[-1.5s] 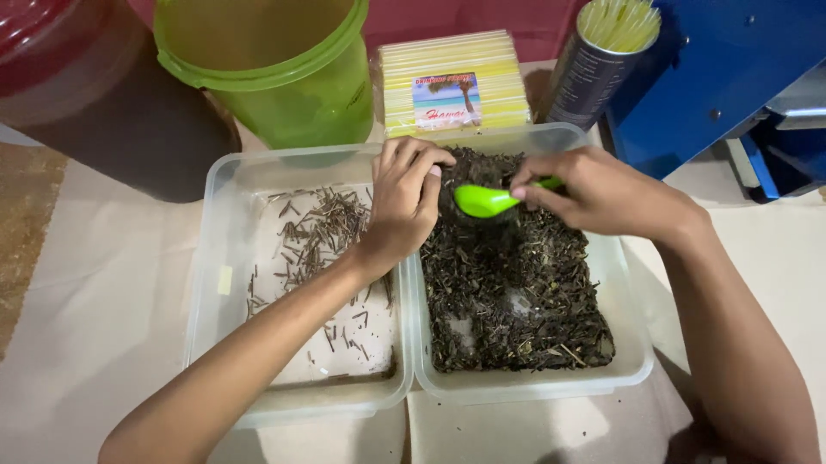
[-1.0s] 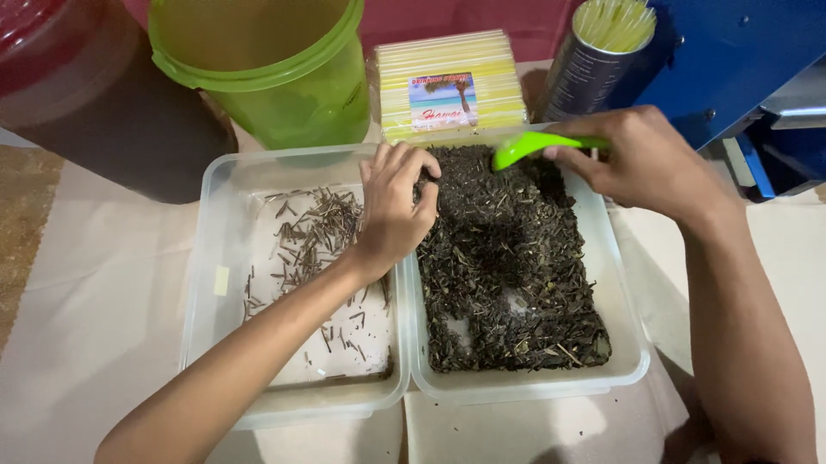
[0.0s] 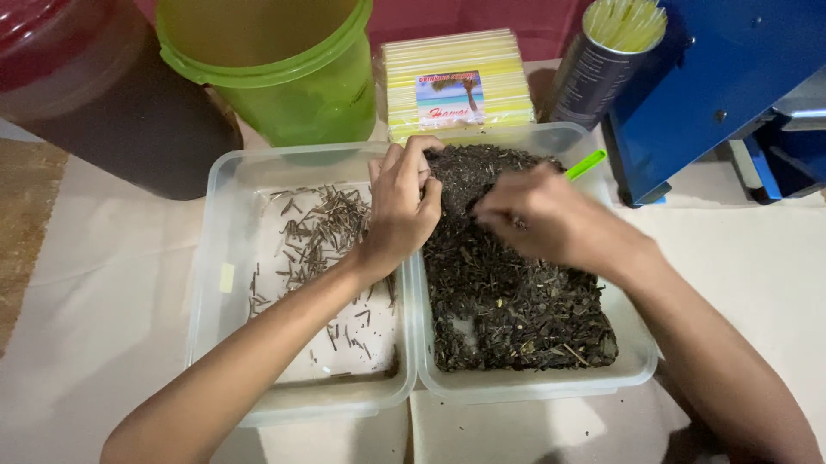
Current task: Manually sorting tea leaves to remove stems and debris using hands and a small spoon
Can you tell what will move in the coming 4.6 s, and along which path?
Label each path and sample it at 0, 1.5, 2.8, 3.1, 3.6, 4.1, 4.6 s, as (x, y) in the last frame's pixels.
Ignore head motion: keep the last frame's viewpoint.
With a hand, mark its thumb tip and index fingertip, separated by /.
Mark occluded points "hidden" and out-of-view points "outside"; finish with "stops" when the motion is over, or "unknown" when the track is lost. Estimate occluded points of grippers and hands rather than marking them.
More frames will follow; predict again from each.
left hand: (432, 182)/(443, 158) (469, 185)/(473, 180) (473, 191)/(473, 188) (475, 196)/(478, 194) stops
right hand: (491, 213)/(481, 212) (516, 208)/(515, 192) (502, 194)/(491, 188) (492, 207)/(485, 197) (496, 205)/(489, 199) stops

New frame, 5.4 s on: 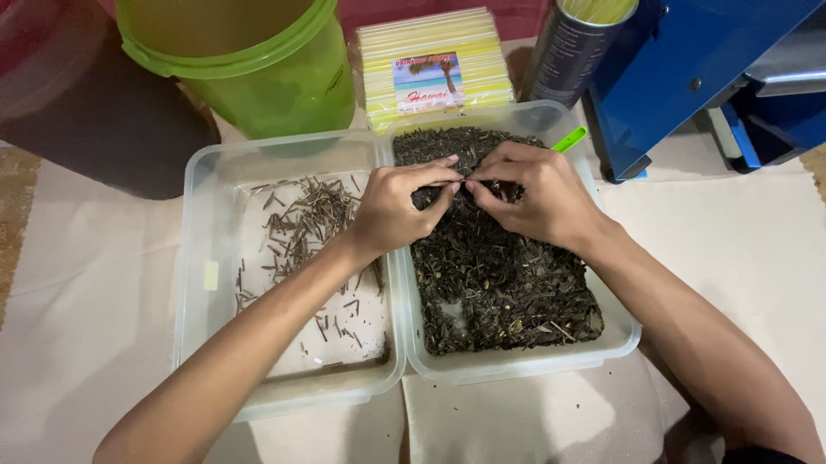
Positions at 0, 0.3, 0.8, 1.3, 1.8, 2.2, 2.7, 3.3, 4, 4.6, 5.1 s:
thin tea stem: (450, 182) (454, 181) (456, 181) (461, 178) (462, 181) (462, 182) (456, 178) (458, 178) (457, 185) (456, 169) (449, 160)
left hand: (455, 183)/(461, 179) (454, 184)/(463, 180) (456, 185)/(459, 183) (456, 180)/(457, 182) (454, 185)/(456, 185) (455, 187)/(459, 185) (455, 179)/(457, 178) (454, 180)/(454, 178) (456, 182)/(458, 182) (449, 171)/(450, 170) (443, 161)/(445, 164)
right hand: (476, 185)/(473, 182) (477, 185)/(471, 182) (478, 184)/(472, 179) (483, 177)/(470, 175) (482, 179)/(472, 174) (480, 183)/(469, 179) (486, 171)/(479, 166) (481, 182)/(469, 172) (484, 187)/(480, 187) (481, 197)/(477, 190) (487, 187)/(478, 160)

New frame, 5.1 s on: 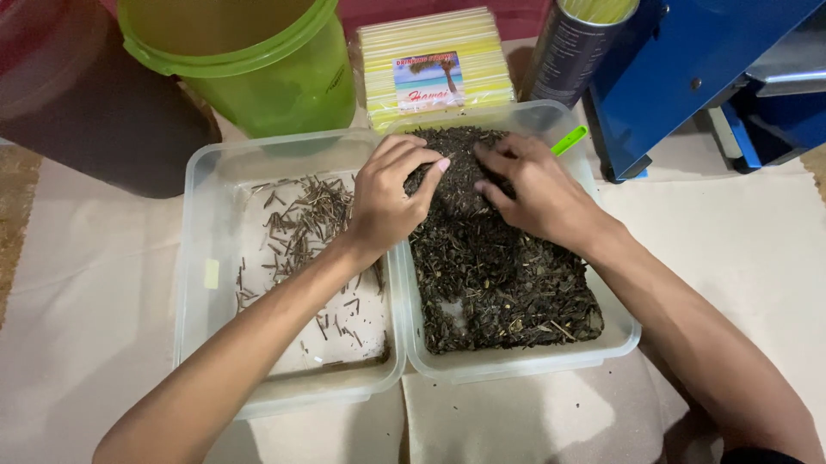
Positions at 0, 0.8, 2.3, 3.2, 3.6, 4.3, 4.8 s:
right hand: (487, 185)/(477, 159) (471, 207)/(462, 181) (486, 202)/(472, 195) (492, 201)/(486, 189) (487, 187)/(488, 184) (491, 178)/(482, 170) (489, 176)/(475, 162)

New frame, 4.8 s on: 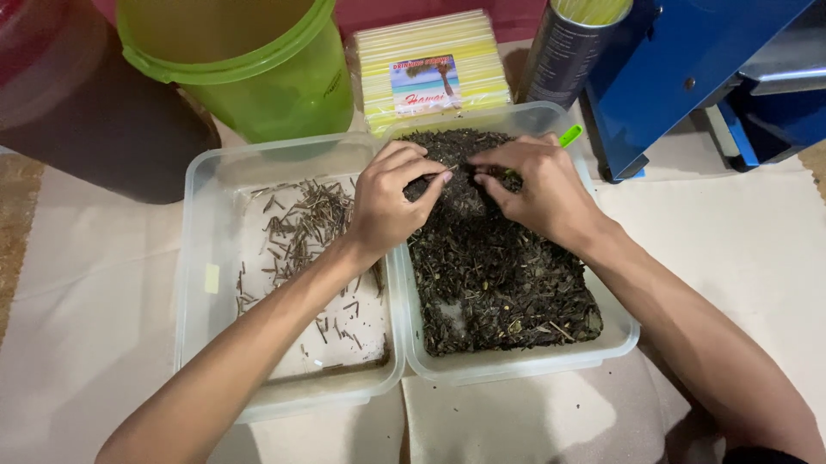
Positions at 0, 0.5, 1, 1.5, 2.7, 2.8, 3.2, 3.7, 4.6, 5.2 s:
thin tea stem: (450, 169) (452, 167) (452, 167) (451, 168) (457, 175) (460, 177) (461, 178) (462, 181) (451, 175) (337, 210)
left hand: (445, 171)/(444, 173) (446, 171)/(446, 172) (446, 170)/(445, 172) (446, 170)/(444, 171) (449, 179)/(447, 176) (451, 177)/(449, 176) (453, 179)/(451, 177) (455, 180)/(453, 178) (442, 177)/(442, 177) (332, 216)/(337, 218)
right hand: (486, 179)/(473, 165) (508, 172)/(485, 154) (511, 189)/(482, 185) (496, 174)/(484, 168) (484, 168)/(483, 161) (476, 170)/(475, 165) (475, 180)/(467, 177) (477, 179)/(473, 178) (473, 183)/(459, 175) (362, 222)/(347, 219)

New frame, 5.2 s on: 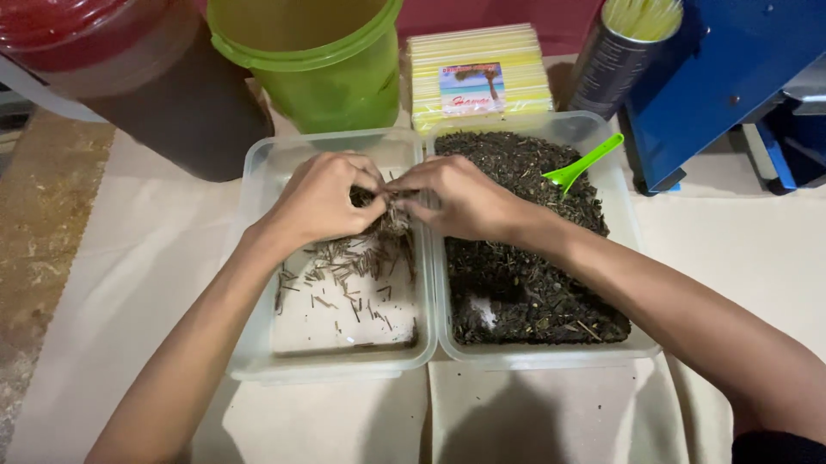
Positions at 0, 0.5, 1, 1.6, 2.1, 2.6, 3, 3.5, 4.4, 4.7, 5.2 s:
green plastic spoon: (582, 164) (582, 164) (582, 164) (567, 183) (575, 156) (540, 151) (547, 152) (540, 299) (508, 198) (551, 181) (609, 238)
left hand: (381, 197)/(384, 200) (400, 214)/(402, 201) (421, 172)/(415, 181) (464, 143)/(471, 192) (430, 136)/(461, 185) (437, 132)/(461, 189) (450, 139)/(459, 198) (455, 143)/(461, 196) (465, 144)/(472, 173) (482, 162)/(473, 197) (482, 165)/(472, 203)
right hand: (408, 205)/(394, 201) (418, 220)/(424, 212) (452, 201)/(455, 177) (583, 191)/(594, 183) (602, 149)/(610, 161) (568, 171)/(570, 169) (551, 171)/(565, 147) (562, 304)/(546, 299) (535, 210)/(516, 199) (567, 187)/(576, 186) (626, 244)/(621, 238)

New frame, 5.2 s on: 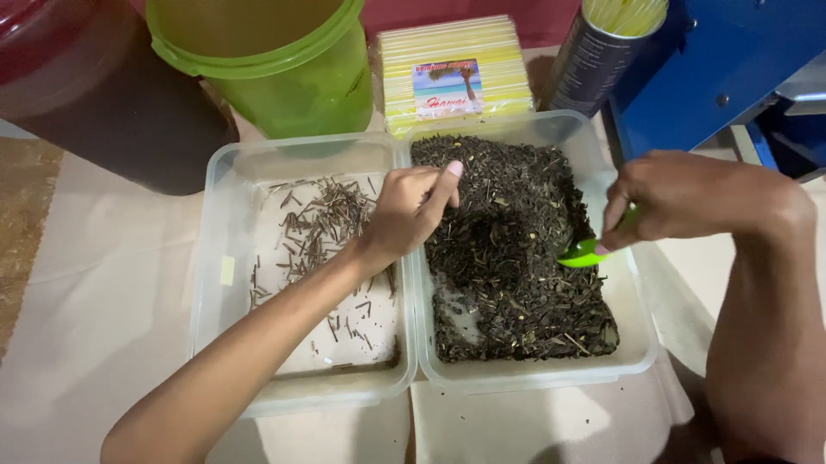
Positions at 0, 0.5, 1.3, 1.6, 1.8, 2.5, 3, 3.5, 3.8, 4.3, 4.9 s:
green plastic spoon: (596, 246) (555, 216) (555, 228) (541, 222) (539, 218) (559, 210) (573, 176) (524, 127) (569, 131) (559, 171) (535, 148)
left hand: (458, 177)/(450, 215) (475, 197)/(470, 196) (473, 199)/(476, 196) (472, 199)/(473, 194) (474, 203)/(472, 196) (465, 193)/(465, 192) (468, 187)/(472, 166) (466, 185)/(470, 178) (464, 183)/(468, 173) (465, 189)/(465, 189) (452, 165)/(454, 155)
right hand: (614, 252)/(609, 244) (553, 232)/(559, 225) (570, 243)/(570, 235) (555, 234)/(555, 222) (541, 228)/(546, 216) (560, 227)/(558, 206) (570, 191)/(576, 173) (565, 144)/(561, 139) (601, 133)/(601, 132) (576, 183)/(564, 168) (554, 177)/(540, 154)

